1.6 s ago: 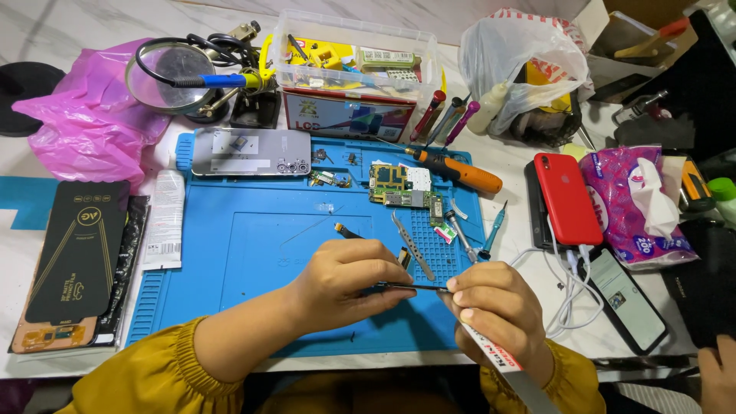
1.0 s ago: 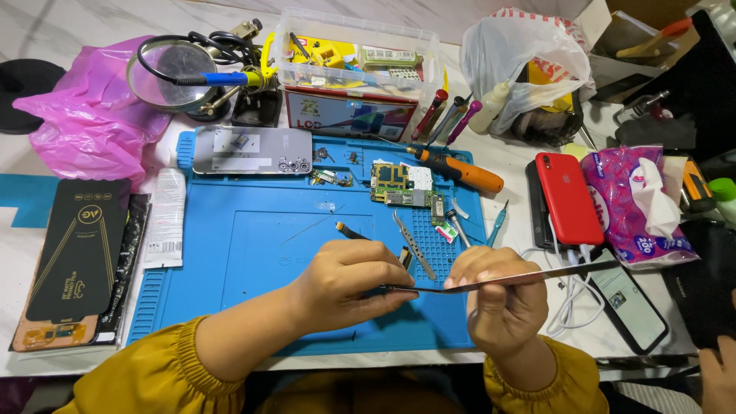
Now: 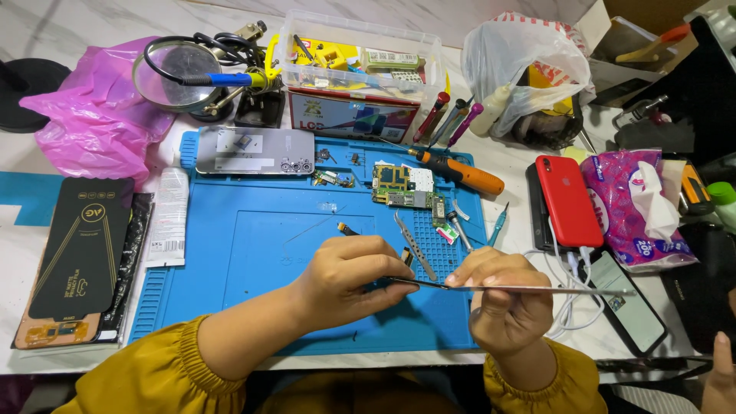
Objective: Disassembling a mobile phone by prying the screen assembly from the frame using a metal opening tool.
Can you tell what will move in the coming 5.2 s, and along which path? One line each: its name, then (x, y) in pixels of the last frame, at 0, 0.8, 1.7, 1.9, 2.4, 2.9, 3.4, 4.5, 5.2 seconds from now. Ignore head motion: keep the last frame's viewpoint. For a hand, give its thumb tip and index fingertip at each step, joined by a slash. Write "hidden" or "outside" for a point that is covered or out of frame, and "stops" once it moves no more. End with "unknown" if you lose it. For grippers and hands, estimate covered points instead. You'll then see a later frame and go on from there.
phone frame with screen assembly: (397, 279) (396, 273) (392, 257) (403, 260) (402, 257) (380, 248) (379, 241) stops
flat metal opening tool: (536, 289) (496, 336) (502, 294) (510, 297) (492, 291) (469, 283) (462, 259) (466, 246) (478, 265)
left hand: (414, 289)/(410, 277) (412, 278)/(406, 267) (378, 260)/(408, 275) (381, 250)/(396, 266) (389, 257)/(393, 260) (401, 258)/(373, 244) (385, 244)/(377, 238) (367, 236)/(373, 228) (363, 235)/(369, 226)
right hand: (496, 288)/(490, 284) (454, 302)/(459, 299) (450, 281)/(484, 280) (456, 283)/(473, 280) (439, 278)/(451, 274) (421, 271)/(429, 265) (420, 259)/(422, 260) (425, 250)/(432, 256) (434, 262)/(440, 262)

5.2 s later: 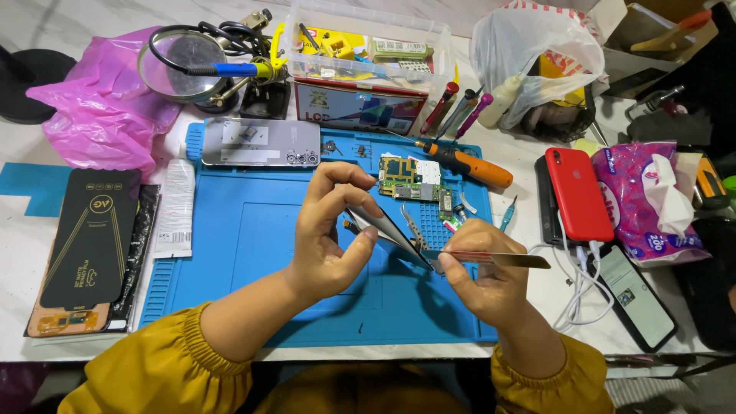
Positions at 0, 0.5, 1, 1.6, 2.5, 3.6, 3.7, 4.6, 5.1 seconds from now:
right hand: (440, 254)/(447, 255) (435, 250)/(439, 257) (434, 251)/(438, 258) (435, 251)/(438, 260) (432, 255)/(434, 262) (431, 255)/(435, 263) (432, 256)/(433, 263) (439, 248)/(443, 247) (432, 253)/(435, 253)

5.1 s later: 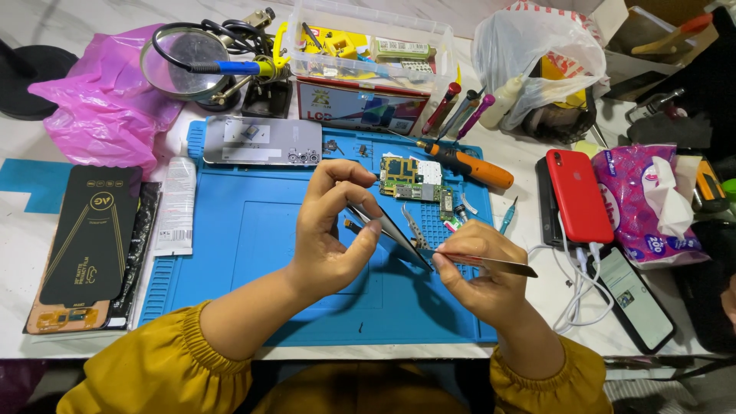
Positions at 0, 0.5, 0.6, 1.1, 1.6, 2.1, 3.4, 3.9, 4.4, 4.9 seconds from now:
flat metal opening tool: (481, 262) (477, 273) (478, 273) (480, 280) (469, 285) (472, 287) (479, 265) (480, 268) (478, 252) (478, 263)
left hand: (375, 221)/(373, 219) (375, 214)/(375, 210) (375, 212)/(376, 211) (375, 212)/(374, 213) (376, 214)/(374, 213) (377, 215)/(375, 214) (374, 210)/(372, 209) (371, 205)/(369, 206) (381, 208)/(372, 212) (375, 222)/(378, 217)

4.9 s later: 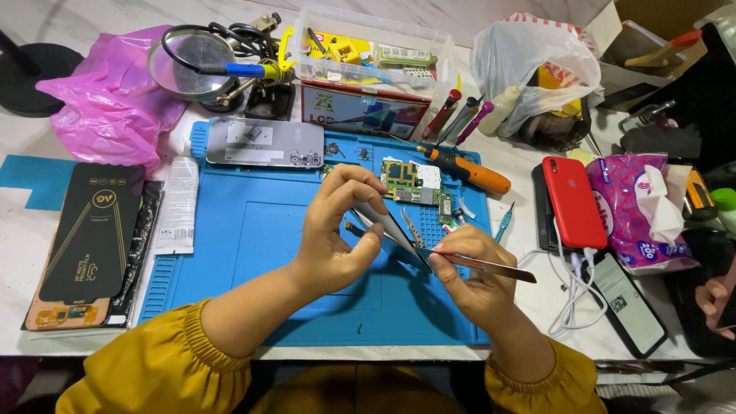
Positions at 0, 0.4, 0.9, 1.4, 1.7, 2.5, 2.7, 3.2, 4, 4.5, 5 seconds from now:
phone frame with screen assembly: (391, 228) (388, 226) (386, 221) (387, 227) (393, 247) (393, 239) (396, 241) (410, 225) (395, 223) (398, 238) (408, 245)
flat metal opening tool: (477, 263) (469, 261) (463, 249) (464, 251) (445, 254) (489, 307) (483, 304) (494, 301) (489, 304) (482, 313) (489, 306)
left hand: (378, 222)/(381, 217) (373, 219)/(379, 213) (362, 223)/(380, 209) (361, 241)/(390, 214) (400, 282)/(430, 261) (418, 263)/(386, 191) (420, 260)/(391, 185) (390, 224)/(396, 175) (409, 238)/(396, 209) (421, 259)/(399, 222) (422, 269)/(407, 227)
right hand: (433, 254)/(437, 252) (425, 253)/(425, 255) (425, 249)/(424, 252) (426, 252)/(426, 254) (415, 252)/(415, 244) (457, 289)/(462, 287) (456, 289)/(461, 284) (461, 280)/(468, 274) (458, 280)/(466, 278) (460, 296)/(463, 292) (467, 295)/(475, 288)

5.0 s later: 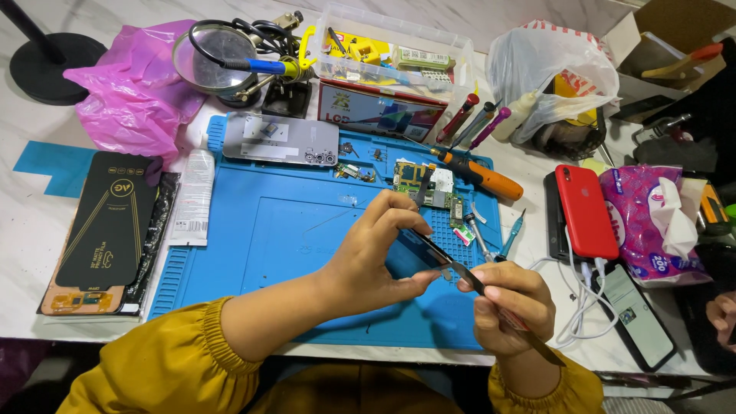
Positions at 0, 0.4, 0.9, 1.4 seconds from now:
flat metal opening tool: (504, 312) (504, 314) (494, 312) (474, 304)
right hand: (482, 300)/(490, 293) (479, 299)/(487, 290) (458, 289)/(473, 293) (448, 290)/(457, 285)

